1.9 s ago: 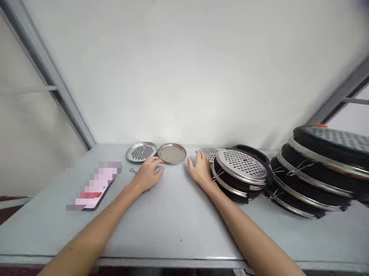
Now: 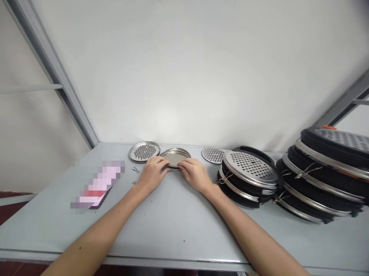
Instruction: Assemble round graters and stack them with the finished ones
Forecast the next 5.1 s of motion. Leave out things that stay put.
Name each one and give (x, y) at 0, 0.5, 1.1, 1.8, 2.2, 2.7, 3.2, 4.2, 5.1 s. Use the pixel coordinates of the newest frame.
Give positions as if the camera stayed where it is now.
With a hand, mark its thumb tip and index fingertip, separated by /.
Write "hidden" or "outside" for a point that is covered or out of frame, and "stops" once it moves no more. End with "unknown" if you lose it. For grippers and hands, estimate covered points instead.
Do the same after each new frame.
solid round metal base tray: (175, 158) (176, 167) (177, 171) (182, 181) (182, 184) (183, 183) (184, 183) (181, 188) (181, 188)
flat perforated grater disc: (213, 155) (213, 155) (213, 155) (213, 155) (213, 155) (209, 157) (205, 160) (202, 161) (177, 167)
left hand: (168, 168)/(171, 165) (171, 170)/(174, 166) (172, 167)/(174, 160) (183, 201)/(184, 193) (185, 204)/(187, 192) (184, 196)/(187, 183) (182, 190)/(185, 180) (170, 173)/(173, 167) (165, 163)/(169, 160)
right hand: (180, 167)/(176, 167) (185, 169)/(183, 170) (189, 165)/(186, 167) (189, 162)/(186, 164) (193, 163)/(202, 159) (193, 162)/(197, 156) (198, 164)/(196, 159) (201, 166)/(195, 163) (188, 168)/(185, 169)

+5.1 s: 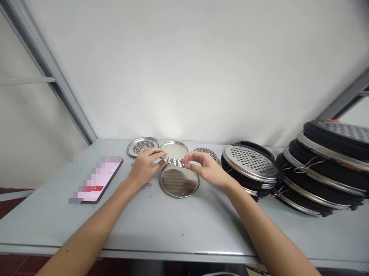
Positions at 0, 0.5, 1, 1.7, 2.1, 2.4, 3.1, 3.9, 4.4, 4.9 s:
flat perforated grater disc: (175, 162) (179, 171) (179, 175) (181, 177) (182, 177) (182, 177) (180, 178) stops
left hand: (163, 159)/(167, 155) (168, 166)/(173, 166) (172, 187)/(176, 166) (170, 185)/(174, 171) (169, 185)/(174, 173) (166, 180)/(176, 174) (174, 189)/(175, 174) (169, 187)/(172, 171) (169, 184)/(173, 164) (171, 188)/(176, 164)
right hand: (187, 163)/(183, 163) (186, 183)/(182, 172) (189, 188)/(184, 175) (190, 191)/(186, 173) (190, 192)/(186, 173) (190, 191)/(183, 183) (185, 198)/(178, 182) (183, 188)/(180, 165) (188, 177)/(183, 164) (182, 181)/(180, 168)

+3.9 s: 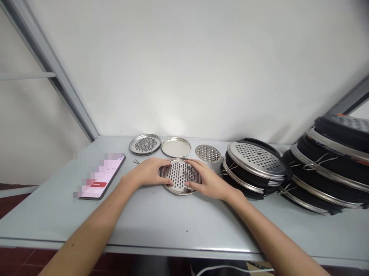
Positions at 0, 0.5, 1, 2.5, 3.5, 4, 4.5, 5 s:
left hand: (172, 183)/(175, 168) (172, 181)/(176, 161) (174, 185)/(179, 160) (182, 172)/(178, 169) (183, 201)/(187, 161) stops
right hand: (187, 185)/(183, 162) (192, 173)/(187, 161) (186, 177)/(184, 165) (197, 166)/(195, 166) (189, 167)/(189, 164) stops

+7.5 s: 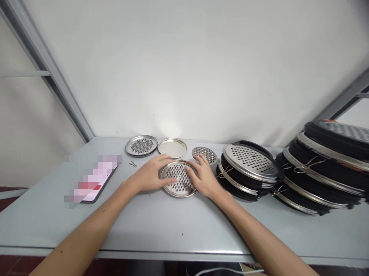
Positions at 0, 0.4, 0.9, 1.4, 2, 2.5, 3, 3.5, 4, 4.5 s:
solid round metal base tray: (179, 180) (178, 179) (173, 182) (173, 179) (173, 178) (173, 178) (174, 188) stops
rimmed perforated grater lid: (141, 146) (142, 144) (141, 145) (142, 144) (142, 144) (146, 138) (177, 147) (172, 158) (172, 170) (175, 173)
left hand: (175, 181)/(175, 160) (143, 153)/(144, 152) (144, 154)/(145, 154) (143, 154)/(144, 155) (142, 151)/(145, 152) (145, 144)/(148, 145) (155, 147)/(155, 145) (155, 146)/(153, 142) (163, 161)/(161, 158) (165, 164)/(165, 167)
right hand: (186, 168)/(185, 163) (179, 193)/(182, 161) (178, 208)/(175, 167) (179, 200)/(178, 165) (178, 198)/(178, 166) (178, 195)/(178, 166) (193, 164)/(201, 142) (193, 162)/(193, 151) (191, 167)/(187, 161) (192, 168)/(188, 166)

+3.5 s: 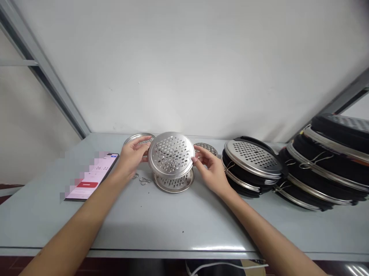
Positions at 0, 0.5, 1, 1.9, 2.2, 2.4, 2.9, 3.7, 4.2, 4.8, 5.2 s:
rimmed perforated grater lid: (171, 154) (172, 166) (175, 170) (178, 173) (178, 173) (179, 173) (179, 172) (179, 174) (179, 172) (178, 175) (179, 172)
left hand: (154, 142)/(152, 138) (162, 157)/(160, 154) (164, 160)/(164, 164) (170, 168)/(163, 172) (171, 169)/(165, 166) (173, 195)/(175, 157) (174, 196)/(174, 152) (173, 199)/(175, 157) (172, 198)/(174, 157) (170, 201)/(174, 160) (170, 197)/(174, 158)
right hand: (194, 158)/(193, 147) (192, 163)/(187, 157) (193, 164)/(188, 162) (194, 165)/(195, 167) (195, 164)/(196, 163) (191, 165)/(191, 157) (189, 163)/(188, 158) (188, 164)/(186, 161) (189, 164)/(186, 160) (188, 166)/(185, 163) (190, 164)/(188, 156)

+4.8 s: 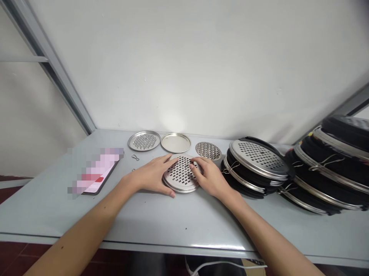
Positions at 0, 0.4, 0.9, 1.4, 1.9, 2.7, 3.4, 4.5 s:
solid round metal base tray: hidden hidden hidden hidden (185, 168) (185, 156) (183, 151) (180, 148)
rimmed perforated grater lid: (182, 172) (183, 170) (182, 172) (181, 171) (185, 160) (185, 149) (184, 145) hidden
left hand: (174, 198)/(177, 158) (174, 195)/(178, 156) (174, 196)/(178, 159) (175, 193)/(182, 162) (177, 172)/(180, 159) (173, 158)/(176, 154) (172, 153)/(165, 130) (163, 142)/(168, 135)
right hand: (191, 165)/(189, 162) (194, 162)/(192, 155) (191, 167)/(190, 158) (191, 167)/(189, 159) (196, 159)/(192, 153) (193, 161)/(199, 145) (201, 160)/(197, 151) (199, 156)/(196, 151)

